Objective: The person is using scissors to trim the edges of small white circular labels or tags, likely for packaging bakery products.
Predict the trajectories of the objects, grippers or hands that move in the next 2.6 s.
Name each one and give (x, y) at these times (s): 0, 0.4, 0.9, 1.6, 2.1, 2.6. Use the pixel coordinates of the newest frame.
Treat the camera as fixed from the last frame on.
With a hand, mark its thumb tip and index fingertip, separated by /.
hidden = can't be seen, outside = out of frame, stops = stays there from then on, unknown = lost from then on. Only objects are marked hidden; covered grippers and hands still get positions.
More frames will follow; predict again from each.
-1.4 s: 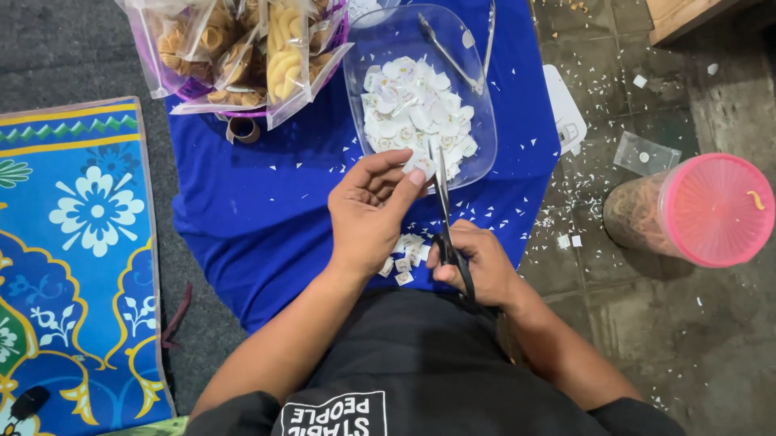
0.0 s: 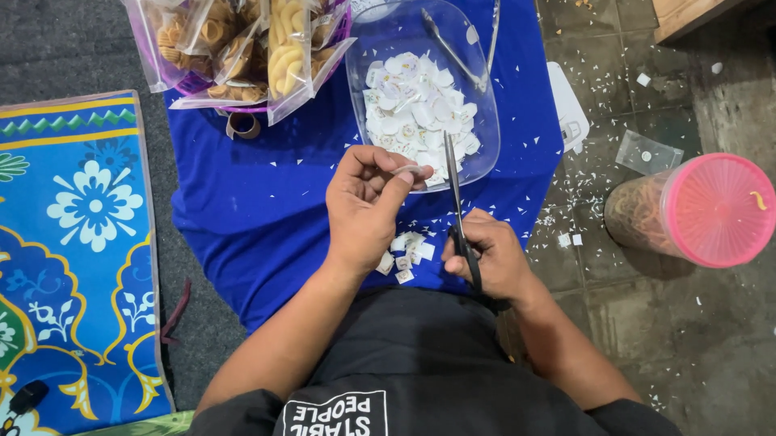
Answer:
black-handled scissors: (458, 218) (442, 216) (442, 218) (444, 215) (498, 188) (519, 176)
small white paper label: (410, 171) (414, 167) (413, 165) (414, 162) (417, 191) (450, 210)
left hand: (409, 174)/(397, 166) (405, 168)/(396, 158) (403, 163)/(393, 160) (409, 164)/(394, 148) (438, 190)/(434, 157) (448, 215)/(454, 203)
right hand: (439, 270)/(447, 262) (432, 280)/(436, 263) (424, 273)/(439, 264) (429, 276)/(439, 263) (445, 224)/(448, 208) (455, 207)/(465, 209)

